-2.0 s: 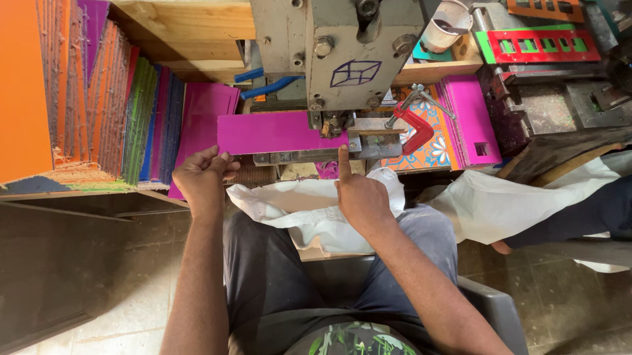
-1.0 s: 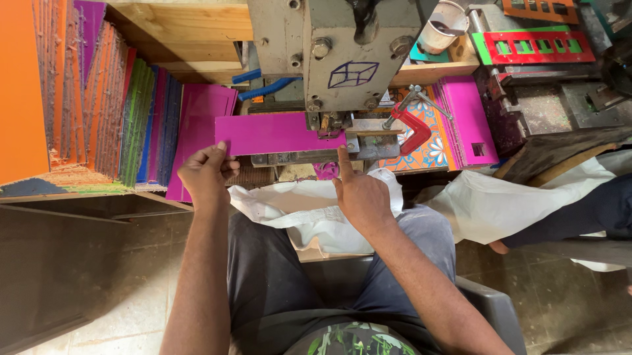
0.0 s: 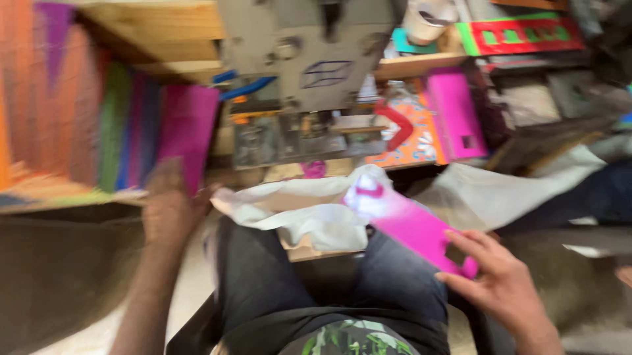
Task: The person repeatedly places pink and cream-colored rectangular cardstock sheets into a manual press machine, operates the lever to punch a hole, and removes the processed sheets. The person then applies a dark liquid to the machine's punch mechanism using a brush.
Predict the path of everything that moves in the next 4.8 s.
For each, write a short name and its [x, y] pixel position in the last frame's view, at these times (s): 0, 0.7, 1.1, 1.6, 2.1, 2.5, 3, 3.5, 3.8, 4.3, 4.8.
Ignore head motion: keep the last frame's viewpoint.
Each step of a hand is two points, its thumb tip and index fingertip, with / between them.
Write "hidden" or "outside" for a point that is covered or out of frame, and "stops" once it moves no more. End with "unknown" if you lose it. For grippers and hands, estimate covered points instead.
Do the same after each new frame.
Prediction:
pink cardstock sheet: [413, 230] [450, 106] [448, 114] stops
pink cardstock sheet: [186, 133] [181, 134] [171, 158] [224, 153] [221, 143] [213, 138] [215, 139] stops
left hand: [216, 187]/[173, 160] [199, 185]/[161, 163] [184, 201]/[141, 182] [199, 187]/[159, 144] [173, 158]/[175, 161] [159, 160]/[161, 162] [153, 159]/[163, 169] [153, 162]/[165, 174] stops
right hand: [441, 278]/[448, 230] [440, 149]/[465, 133] [395, 184]/[403, 170] [244, 165]/[233, 138] [253, 179]/[254, 151] [264, 189]/[265, 150] [264, 194]/[269, 150] [266, 198]/[272, 151] [269, 198]/[273, 152] stops

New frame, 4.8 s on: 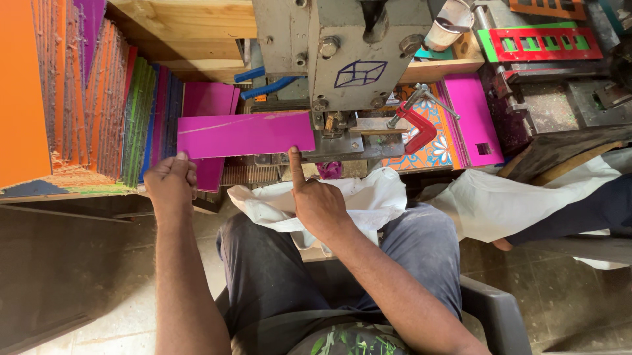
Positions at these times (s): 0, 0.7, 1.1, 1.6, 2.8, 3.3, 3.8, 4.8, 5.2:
pink cardstock sheet: [246, 135] [283, 132] [283, 132] [283, 133] [283, 132] [284, 133] [254, 180] [483, 152] [474, 121]
pink cardstock sheet: [207, 103] [207, 103] [207, 103] [207, 103] [207, 103] [207, 103] [207, 103] [207, 127] [201, 188]
left hand: [185, 152]/[193, 166] [228, 147]/[236, 163] [227, 147]/[237, 162] [227, 148]/[236, 162] [223, 144]/[234, 159] [226, 142]/[236, 154] [188, 191]/[198, 200] [215, 176]/[177, 158] [187, 236]/[150, 222]
right hand: [294, 193]/[301, 148] [317, 190]/[333, 148] [317, 189]/[333, 148] [317, 189]/[333, 148] [316, 191]/[335, 145] [316, 191]/[336, 145] [324, 221]/[340, 175] [481, 195]/[508, 178] [419, 176]/[445, 153]

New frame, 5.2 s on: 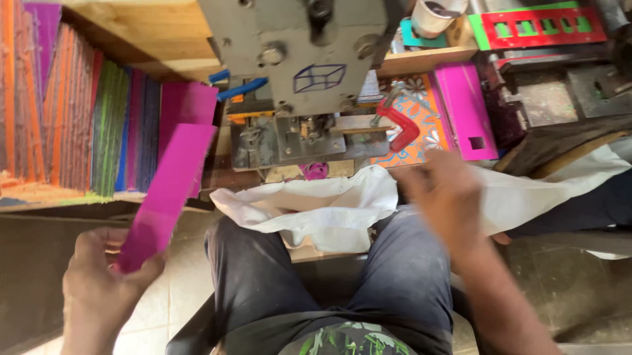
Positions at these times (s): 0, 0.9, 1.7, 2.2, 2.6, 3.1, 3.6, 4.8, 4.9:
pink cardstock sheet: [169, 199] [209, 147] [254, 139] [252, 139] [253, 140] [256, 140] [257, 140] [215, 211] [235, 217]
left hand: [159, 249]/[120, 236] [165, 161]/[168, 170] [204, 145]/[209, 156] [205, 146]/[209, 157] [205, 146]/[209, 156] [206, 147]/[209, 158] [207, 147]/[212, 155] [156, 218]/[163, 219] [179, 220]/[186, 217]
right hand: [398, 176]/[424, 152] [216, 182]/[219, 145] [300, 188]/[312, 147] [297, 188]/[309, 149] [299, 188]/[310, 149] [300, 190]/[311, 150] [299, 191]/[313, 149] [298, 240]/[314, 175] [306, 249]/[315, 181]

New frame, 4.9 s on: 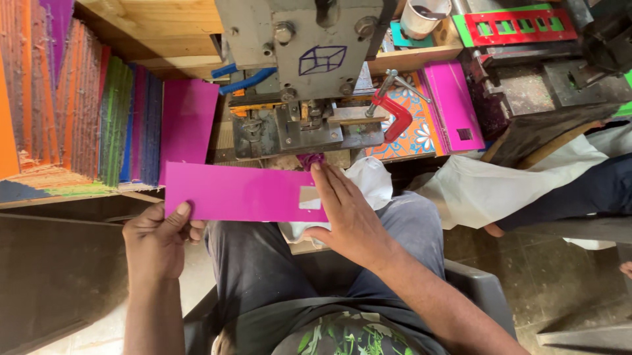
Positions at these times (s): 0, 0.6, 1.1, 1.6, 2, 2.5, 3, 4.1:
pink cardstock sheet: [246, 193] [316, 190] [393, 184] [464, 139] [446, 103] stops
pink cardstock sheet: [187, 126] [187, 126] [187, 126] [190, 123] [169, 164] [215, 195] [213, 141] [221, 132]
left hand: [186, 205]/[192, 203] [251, 198]/[256, 198] [228, 180]/[202, 173] [198, 174]/[163, 150] [171, 215]/[131, 197] [179, 237]/[150, 200] [157, 151]/[161, 160] [165, 159]/[160, 147]
right hand: [310, 233]/[320, 164] [361, 233]/[367, 198] [423, 240]/[442, 199] [455, 180]/[477, 166] [432, 135]/[456, 121] [244, 188]/[221, 164] [215, 170]/[218, 130] [270, 183]/[280, 143]

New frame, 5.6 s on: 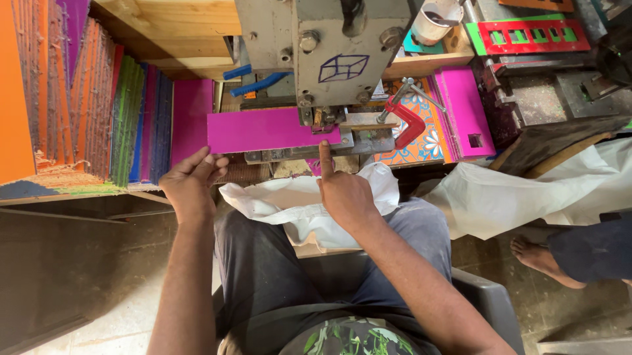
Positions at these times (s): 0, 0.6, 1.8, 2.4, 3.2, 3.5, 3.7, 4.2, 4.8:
pink cardstock sheet: [274, 129] [276, 130] [277, 130] [277, 129] [259, 174] [305, 218] [424, 218] [474, 112] [464, 116]
pink cardstock sheet: [191, 122] [191, 122] [191, 122] [191, 122] [191, 122] [191, 122] [191, 122] [207, 122] [229, 225]
left hand: [210, 156]/[209, 148] [212, 155]/[211, 147] [209, 152]/[210, 146] [205, 145]/[212, 149] [202, 179]/[209, 182] [244, 218]/[251, 214] [241, 173]/[213, 165] [217, 167]/[173, 144] [197, 291]/[175, 231]
right hand: [319, 184]/[329, 143] [318, 185]/[331, 142] [318, 185]/[330, 143] [319, 184]/[331, 140] [317, 216]/[321, 179] [345, 261]/[345, 205] [444, 269]/[455, 218] [457, 152]/[482, 146] [287, 258]/[273, 211]

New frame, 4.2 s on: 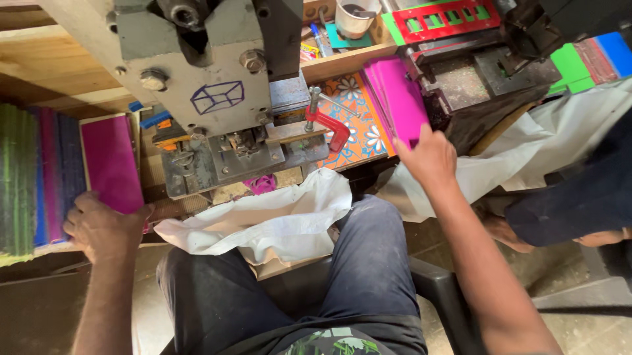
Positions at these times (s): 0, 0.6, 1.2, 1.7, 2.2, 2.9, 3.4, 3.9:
pink cardstock sheet: [401, 103] [379, 117] stops
pink cardstock sheet: [114, 168] outside [61, 233] [85, 209] [133, 197] [140, 195] stops
left hand: [148, 208]/[88, 194] outside/[84, 307] [87, 215]/[94, 229] [90, 191]/[96, 204] [122, 181]/[118, 193] [129, 176]/[123, 188] stops
right hand: [396, 142]/[420, 132] [220, 307]/[188, 264] [155, 219]/[144, 177] [225, 210]/[223, 175] [247, 205]/[251, 164] [253, 207]/[256, 164] stops

